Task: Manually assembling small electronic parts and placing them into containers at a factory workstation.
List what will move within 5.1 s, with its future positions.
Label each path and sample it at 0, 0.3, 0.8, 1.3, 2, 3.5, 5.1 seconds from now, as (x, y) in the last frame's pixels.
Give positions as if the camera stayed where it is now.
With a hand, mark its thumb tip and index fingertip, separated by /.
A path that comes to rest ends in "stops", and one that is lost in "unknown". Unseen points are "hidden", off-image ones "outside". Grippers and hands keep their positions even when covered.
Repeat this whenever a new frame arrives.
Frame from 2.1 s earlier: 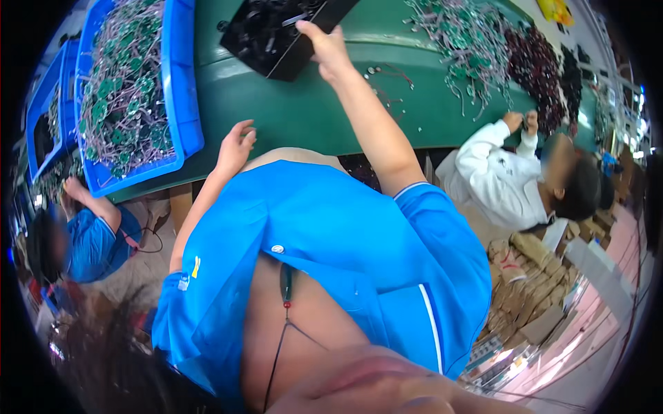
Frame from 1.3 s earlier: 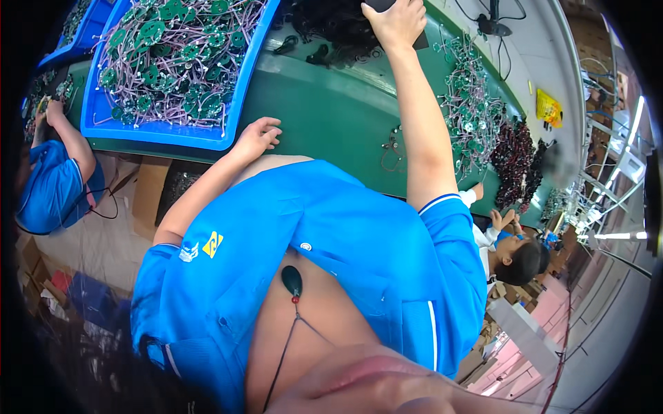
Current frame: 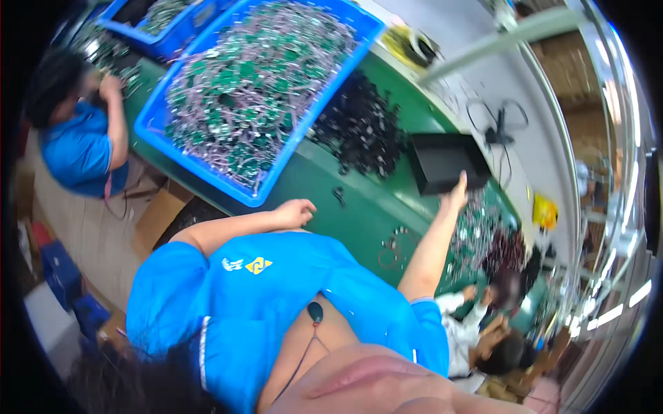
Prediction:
black rectangular box: (448, 162) (446, 155) (466, 152) (451, 158) (442, 169) stops
left hand: (308, 216)/(310, 211) (313, 215)/(317, 211) (306, 212)/(309, 208) (303, 212)/(309, 206) (319, 210)/(325, 203) (212, 67)/(213, 45) unknown
right hand: (465, 173)/(461, 176) (465, 183)/(453, 176) (470, 173)/(488, 184) (462, 172)/(477, 178) (454, 182)/(447, 182) (407, 214)/(404, 208) (371, 225)/(367, 222)

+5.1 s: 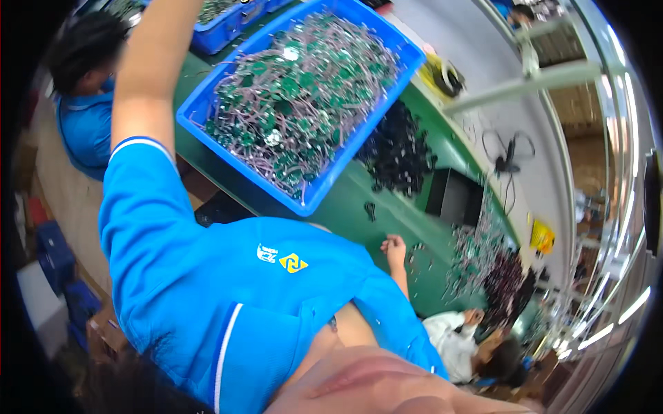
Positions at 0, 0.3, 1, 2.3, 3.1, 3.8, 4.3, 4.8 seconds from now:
bunch of red-wired components: hidden hidden (450, 235) (426, 251) stops
pink plastic stool: (180, 323) (180, 323) (180, 323) (180, 323) (180, 323) (180, 323) (206, 316) (185, 305)
left hand: outside (509, 42)/(510, 46) (496, 241)/(496, 237) (335, 195)/(337, 191) (398, 232)/(397, 231) (367, 264)/(383, 271) (347, 263)/(364, 271) (351, 258)/(366, 269)
right hand: (390, 240)/(386, 237) (386, 249)/(382, 244) (395, 266)/(395, 260) (379, 199)/(384, 196) (426, 273)/(430, 271) (337, 291)/(338, 287) (255, 290)/(251, 288) (215, 296)/(213, 293)

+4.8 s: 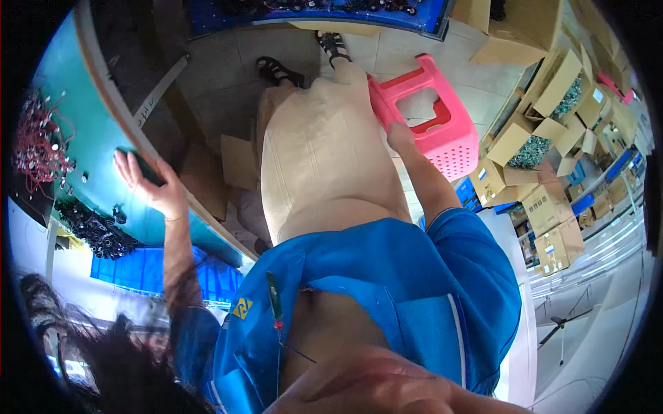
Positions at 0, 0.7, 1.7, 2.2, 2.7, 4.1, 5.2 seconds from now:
pink plastic stool: (433, 122) (424, 117) (391, 107) (356, 77) hidden hidden hidden
left hand: (156, 162)/(133, 152) (145, 176)/(124, 168) (168, 168)/(144, 153) (184, 171)/(172, 152) (199, 162)/(184, 145) (219, 142)/(206, 136) (222, 152)/(216, 144)
right hand: (389, 132)/(389, 130) (414, 130)/(417, 128) (337, 115)/(338, 118) (316, 92)/(325, 89) (242, 49)/(228, 53) (218, 104)/(214, 90) (246, 157)/(251, 153)

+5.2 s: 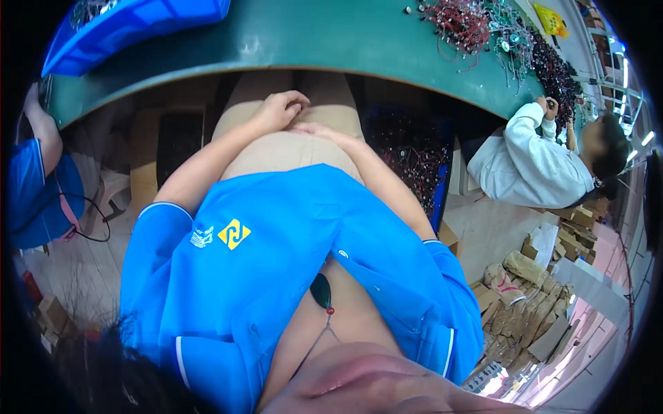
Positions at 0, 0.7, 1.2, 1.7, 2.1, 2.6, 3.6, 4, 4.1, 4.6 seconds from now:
black plastic ring housing: hidden outside (343, 9) (356, 11) (342, 12) (340, 9) (345, 7) (342, 5) (339, 4) (346, 12)
small round component with red wire: hidden hidden (414, 7) (414, 7) (410, 16) outside (353, 8) (352, 4) (349, 5) (356, 13)
left hand: (294, 105)/(305, 103) outside (339, 21)/(349, 8) (365, 22)/(368, 11) (342, 18)/(347, 13) (339, 12)/(347, 7) (339, 15)/(343, 9) (339, 16)/(340, 11) (339, 13)/(339, 9) (347, 21)/(345, 18)
right hand: (292, 131)/(280, 132) (322, 97)/(311, 101) (371, 90)/(360, 80) (371, 26)/(375, 21) (414, 25)/(418, 16) (361, 13)/(361, 13) (350, 24)/(350, 23) (350, 22)/(352, 19) (351, 23)/(351, 21) (355, 30)/(358, 30)

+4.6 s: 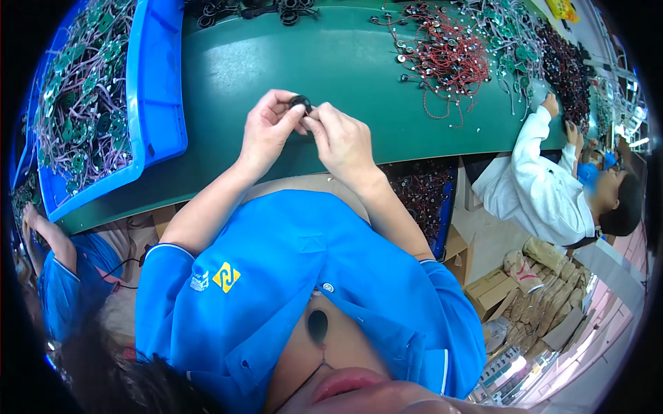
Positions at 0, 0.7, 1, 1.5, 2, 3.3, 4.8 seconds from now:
black plastic ring housing: hidden hidden hidden (299, 69) (307, 95) (301, 109) hidden
small round component with red wire: (404, 78) (404, 78) (404, 78) (329, 96) (312, 96) (306, 114) hidden
left hand: (305, 111)/(305, 102) (288, 15)/(282, 1) (278, 18)/(275, 11) (289, 63)/(289, 51) (294, 97)/(297, 85) (301, 119)/(304, 103) (271, 91)/(276, 75)
right hand: (316, 123)/(319, 121) (417, 149)/(419, 141) (416, 86)/(416, 75) (337, 101)/(341, 99) (312, 106)/(315, 101) (312, 125)/(316, 120) (369, 43)/(375, 39)

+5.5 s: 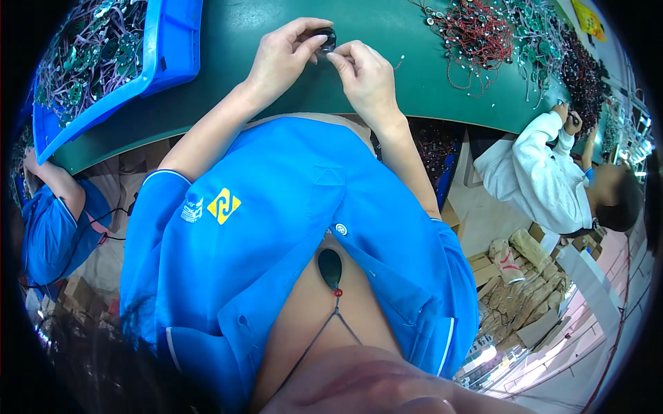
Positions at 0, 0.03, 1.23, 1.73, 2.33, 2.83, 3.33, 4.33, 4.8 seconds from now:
black plastic ring housing: (324, 38) (324, 38) (327, 40) (326, 44) (324, 41) (330, 41) (322, 45) (356, 45) hidden
small round component with red wire: (328, 49) (328, 49) (333, 47) (328, 48) (332, 49) (335, 48) (332, 53) (359, 51) hidden
left hand: (321, 40)/(331, 27) (321, 40)/(330, 27) (326, 48)/(332, 33) (321, 42)/(332, 42) (317, 36)/(327, 37) (328, 48)/(333, 38) (323, 51)/(330, 38) (354, 53)/(361, 43) outside
right hand: (336, 54)/(340, 55) (335, 55)/(339, 56) (337, 55)/(337, 53) (335, 62)/(336, 62) (334, 63)/(338, 63) (332, 61)/(335, 59) (336, 61)/(342, 48) (354, 64)/(362, 38) (450, 123)/(458, 111)

